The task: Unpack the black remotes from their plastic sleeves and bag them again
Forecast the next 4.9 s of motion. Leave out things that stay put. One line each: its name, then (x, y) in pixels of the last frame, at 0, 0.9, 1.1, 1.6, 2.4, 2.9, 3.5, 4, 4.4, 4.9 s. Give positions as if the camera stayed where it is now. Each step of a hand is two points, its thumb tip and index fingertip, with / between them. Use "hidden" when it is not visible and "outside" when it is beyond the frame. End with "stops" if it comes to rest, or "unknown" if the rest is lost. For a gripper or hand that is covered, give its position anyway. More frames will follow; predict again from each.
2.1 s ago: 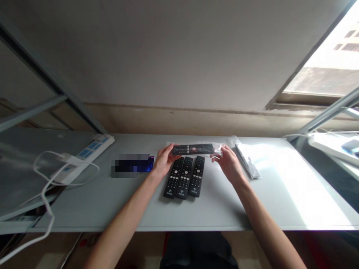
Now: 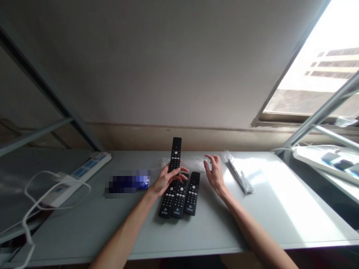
black remote control: (176, 155) (204, 192) (202, 193) stops
black remote control: (240, 176) (240, 176) (240, 176) (240, 176) (240, 176) (237, 175) (208, 160) (203, 166) (198, 173) (198, 176)
clear plastic sleeve: (238, 173) (238, 173) (238, 173) (238, 173) (238, 173) (233, 170) (203, 154) (198, 161) (192, 168) (191, 171)
left hand: (182, 171)/(182, 164) (194, 193)/(199, 178) (194, 192)/(198, 177) unknown
right hand: (203, 162)/(203, 158) (198, 181)/(215, 196) (196, 182)/(213, 195) (197, 182)/(210, 194) (210, 173)/(216, 182) (236, 179)/(235, 172) (211, 170)/(213, 161) (206, 172)/(207, 166) (202, 179)/(201, 172) (201, 182)/(202, 172)

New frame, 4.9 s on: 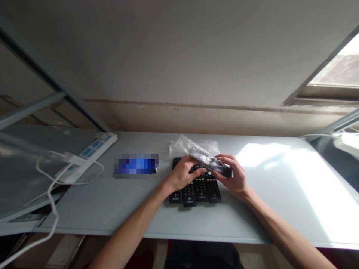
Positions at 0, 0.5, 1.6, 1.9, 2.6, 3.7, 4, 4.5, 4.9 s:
black remote control: (211, 164) (207, 158) (207, 152) (209, 152) (187, 141) (176, 145) (173, 144) (169, 142) (189, 145)
clear plastic sleeve: (204, 157) (203, 156) (208, 157) (211, 159) (238, 128) (210, 154) (195, 154) stops
left hand: (207, 170)/(207, 164) (193, 151)/(196, 151) (187, 150)/(189, 148) (187, 149)/(190, 148) (184, 148)/(184, 147) (183, 146)/(182, 146) (180, 145)/(179, 145) (178, 144)/(176, 142) (194, 155)/(195, 154)
right hand: (214, 169)/(218, 159) (223, 157)/(225, 151) (238, 152)/(234, 155) (245, 146)/(240, 146) (260, 137)/(259, 135) (216, 146)/(219, 149) (212, 151)/(213, 141) (210, 154)/(205, 148) (215, 154)/(209, 143)

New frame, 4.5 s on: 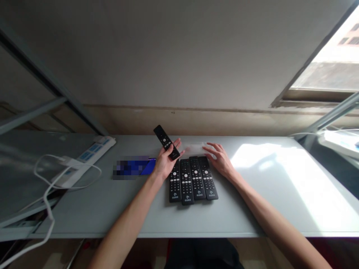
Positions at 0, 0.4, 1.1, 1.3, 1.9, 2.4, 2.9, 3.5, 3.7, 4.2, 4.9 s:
black remote control: (167, 143) (185, 145) (220, 161) (223, 168) (219, 179) stops
left hand: (175, 145)/(173, 143) (191, 154)/(192, 153) (194, 160)/(195, 167) (195, 165)/(190, 172) (196, 172)/(190, 176) (196, 172)/(189, 176) (196, 172)/(188, 176) (189, 164)/(191, 170) (187, 165)/(190, 170) (183, 168)/(183, 174) (183, 171)/(184, 175)
right hand: (206, 154)/(201, 148) (211, 152)/(205, 143) (218, 151)/(220, 153) (218, 158)/(222, 161) (213, 165)/(226, 177) (212, 165)/(227, 177) (211, 162)/(227, 174) (214, 159)/(224, 167) (221, 161)/(225, 165) (225, 164)/(234, 166) (222, 167)/(230, 168)

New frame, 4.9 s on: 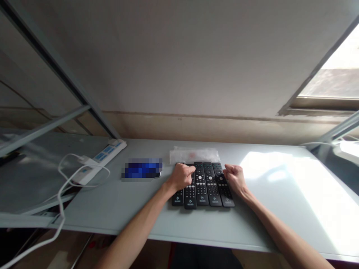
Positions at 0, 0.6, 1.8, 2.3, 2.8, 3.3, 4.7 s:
right hand: (226, 174)/(234, 175) (225, 172)/(224, 178) (223, 172)/(226, 179) (222, 172)/(228, 179) (222, 173)/(229, 179) (223, 173)/(229, 179) (201, 167)/(197, 158)

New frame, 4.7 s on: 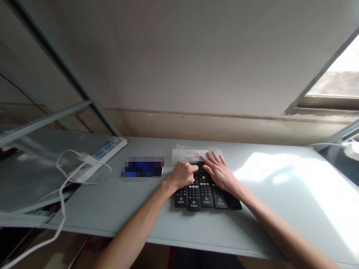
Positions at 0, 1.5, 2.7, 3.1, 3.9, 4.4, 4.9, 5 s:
clear plastic sleeve: (197, 155) (198, 160) (193, 162) stops
left hand: (189, 174)/(192, 178) (187, 161)/(202, 156) (196, 163)/(202, 164) (199, 163)/(201, 164) (188, 162)/(202, 153) (202, 168)/(203, 164) (197, 166)/(206, 156) (197, 166)/(206, 158)
right hand: (204, 167)/(200, 157) (213, 161)/(212, 174) (211, 170)/(207, 169) (211, 174)/(205, 175) (210, 173)/(206, 175) (207, 175)/(202, 174) (211, 172)/(207, 174) (210, 173)/(206, 174)

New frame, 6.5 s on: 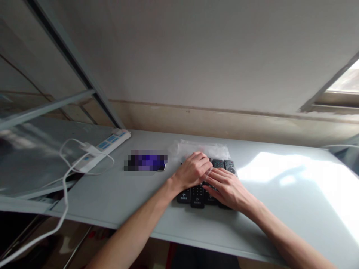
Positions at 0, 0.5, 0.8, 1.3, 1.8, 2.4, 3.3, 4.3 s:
black remote control: (231, 167) (231, 167) (231, 167) (235, 187) (239, 181) (231, 166) (232, 170) (229, 160)
clear plastic sleeve: (192, 163) (191, 163) (191, 163) (196, 166) (191, 157) (194, 160) (196, 163) (202, 161)
left hand: (207, 170)/(208, 172) (214, 171)/(212, 172) (213, 172)/(214, 172) (210, 167)/(207, 171) (202, 157)/(206, 157) (207, 161)/(207, 161) (207, 164)/(207, 165) (201, 161)/(211, 149)
right hand: (204, 186)/(201, 182) (204, 188)/(206, 189) (203, 189)/(204, 187) (223, 183)/(217, 181) (242, 192)/(240, 175) (251, 152)/(249, 158) (257, 168)/(256, 168) (249, 160)/(255, 158)

